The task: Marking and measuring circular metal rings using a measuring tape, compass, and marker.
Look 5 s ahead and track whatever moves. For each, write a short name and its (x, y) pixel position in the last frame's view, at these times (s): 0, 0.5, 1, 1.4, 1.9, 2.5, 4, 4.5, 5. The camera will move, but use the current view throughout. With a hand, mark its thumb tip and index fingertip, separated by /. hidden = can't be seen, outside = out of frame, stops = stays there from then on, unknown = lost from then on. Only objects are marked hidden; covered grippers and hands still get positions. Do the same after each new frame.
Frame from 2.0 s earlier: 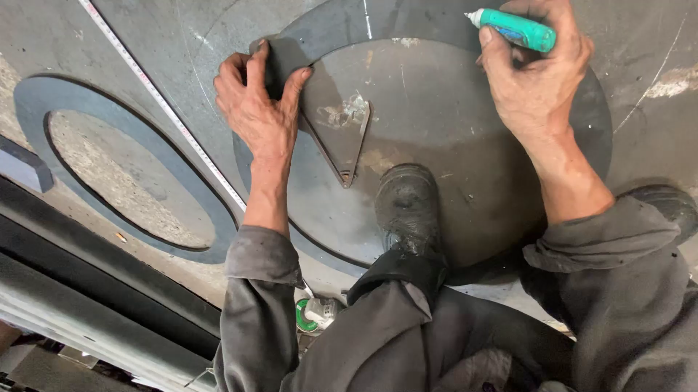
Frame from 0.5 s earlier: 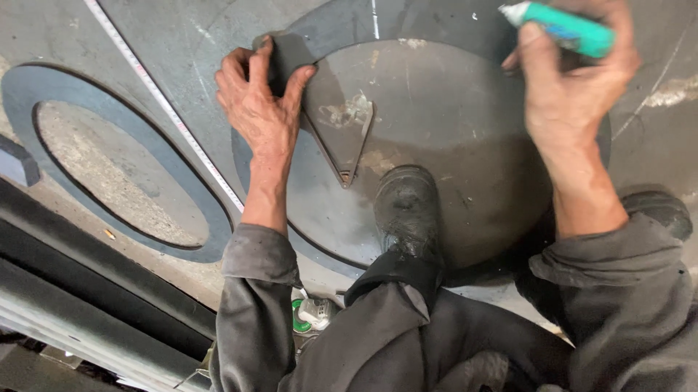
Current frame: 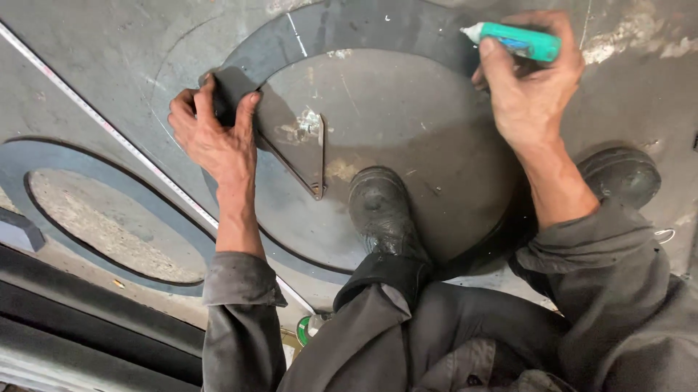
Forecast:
teal correction pen marker: (515, 41) (512, 34) (530, 40) (534, 42) (527, 51) (521, 57) (592, 57) (587, 100) (534, 83)
large flat metal ring: (382, 147) (381, 147) (391, 145) (391, 145) (391, 145) (391, 145) (393, 144) (409, 142) (394, 142)
left hand: (259, 98)/(209, 78) (256, 97)/(206, 78) (426, 93)/(435, 50) (431, 76)/(443, 35) (418, 96)/(431, 51) (418, 94)/(432, 48) (415, 87)/(423, 44) (387, 44)/outside (363, 47)/outside
right hand: (490, 41)/(510, 28) (488, 39)/(504, 21) (506, 38)/(523, 28) (515, 39)/(529, 30) (507, 51)/(522, 47) (503, 56)/(514, 51) (563, 55)/(585, 51) (568, 95)/(590, 91) (515, 78)/(532, 75)

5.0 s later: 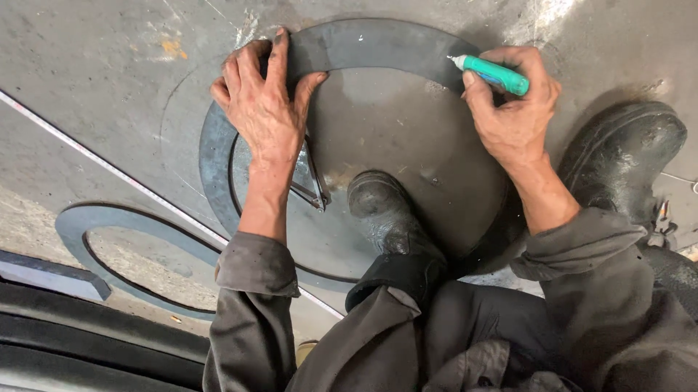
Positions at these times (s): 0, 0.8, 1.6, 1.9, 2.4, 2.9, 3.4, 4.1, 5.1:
teal correction pen marker: (492, 74) (487, 73) (573, 58) (556, 67) (540, 77) (567, 98) (618, 98) (554, 101) (524, 76)
large flat metal ring: (374, 155) (373, 155) (366, 157) (375, 166) (387, 164) (395, 166) (388, 162) (371, 143) (369, 145)
left hand: (322, 76)/(281, 29) (324, 75)/(282, 31) (310, 79)/(267, 39) (279, 111)/(233, 90) (275, 127)/(230, 110) (278, 125)/(232, 111) (277, 122)/(231, 111) (234, 149)/(201, 154) (235, 153)/(201, 160)
right hand: (473, 73)/(488, 67) (470, 74)/(484, 67) (547, 51)/(568, 44) (533, 58)/(555, 55) (512, 72)/(533, 62) (548, 94)/(567, 88) (604, 90)/(624, 89) (531, 94)/(551, 94) (504, 71)/(524, 72)

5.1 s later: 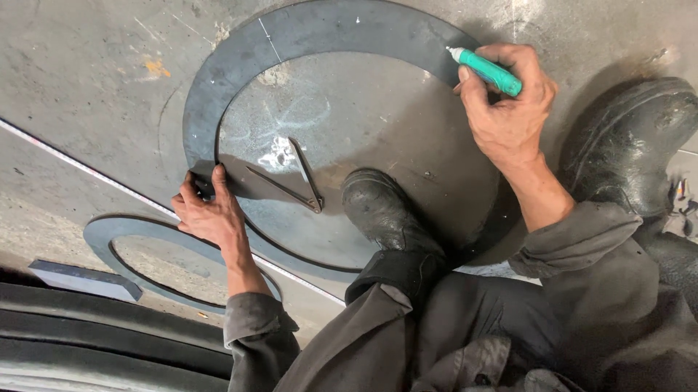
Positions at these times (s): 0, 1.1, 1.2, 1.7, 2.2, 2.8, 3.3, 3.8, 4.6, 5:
teal correction pen marker: (486, 70) (486, 73) (486, 73) (483, 73) (481, 72) (551, 66) (516, 77) (499, 76) stops
large flat metal ring: (359, 143) (359, 144) (359, 144) (358, 144) (359, 145) (364, 157) (372, 149) stops
left hand: (222, 167)/(192, 176) (222, 169)/(191, 179) (223, 170)/(191, 180) (221, 170)/(191, 179) (222, 170)/(191, 179) (230, 192)/(206, 205) (251, 216)/(236, 234) stops
right hand: (465, 66)/(485, 66) (466, 69)/(483, 70) (466, 68)/(484, 69) (463, 68)/(481, 69) (463, 68)/(480, 67) (525, 57)/(547, 54) (495, 73)/(511, 68) (482, 73)/(496, 71) stops

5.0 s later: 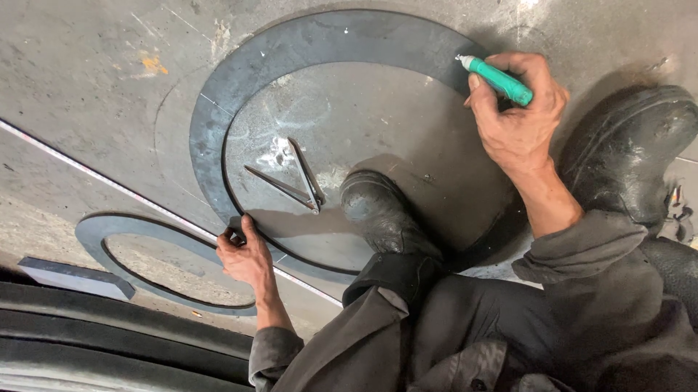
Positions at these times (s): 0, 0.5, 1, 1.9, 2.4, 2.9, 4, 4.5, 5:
teal correction pen marker: (497, 79) (593, 47) (587, 36) (505, 50) (601, 46) (611, 34) (497, 55) (503, 57) (486, 69)
right hand: (479, 75)/(495, 73) (565, 52)/(587, 40) (563, 38)/(584, 18) (469, 64)/(489, 35) (572, 44)/(602, 15) (562, 34)/outside (469, 71)/(484, 39) (486, 69)/(495, 39) (458, 73)/(469, 60)

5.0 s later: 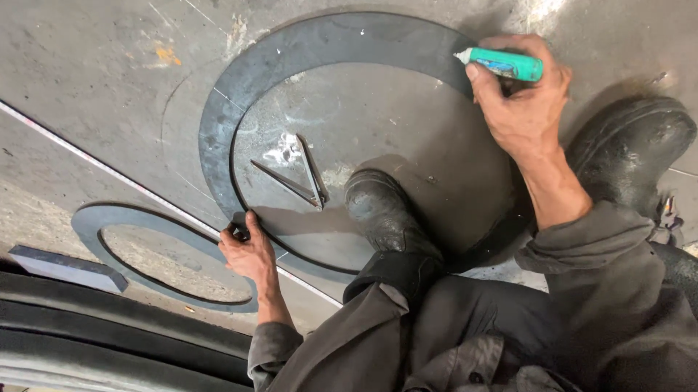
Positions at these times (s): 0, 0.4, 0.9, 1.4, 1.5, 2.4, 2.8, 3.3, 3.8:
teal correction pen marker: (503, 63) (497, 69) (498, 71) (494, 74) stops

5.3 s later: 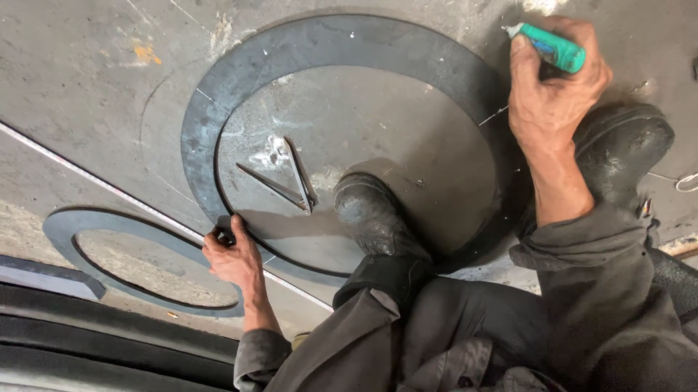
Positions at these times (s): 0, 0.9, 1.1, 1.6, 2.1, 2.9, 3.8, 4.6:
teal correction pen marker: (548, 47) (488, 80) (486, 79) (485, 80) (486, 78) (546, 56) (499, 64) outside
large flat metal ring: (356, 150) (359, 150) (359, 149) (360, 149) (361, 149) (362, 148) (321, 152) (341, 139)
left hand: (238, 217)/(220, 233) (239, 218)/(220, 234) (239, 218)/(221, 234) (240, 219)/(222, 235) (241, 220)/(223, 234) (243, 219)/(225, 235) (202, 153)/(160, 152) (208, 150)/(167, 145)
right hand: (526, 48)/(540, 36) (464, 75)/(472, 68) (460, 75)/(470, 69) (463, 74)/(469, 68) (462, 73)/(471, 66) (520, 53)/(535, 31) (474, 53)/(481, 42) (422, 36)/outside

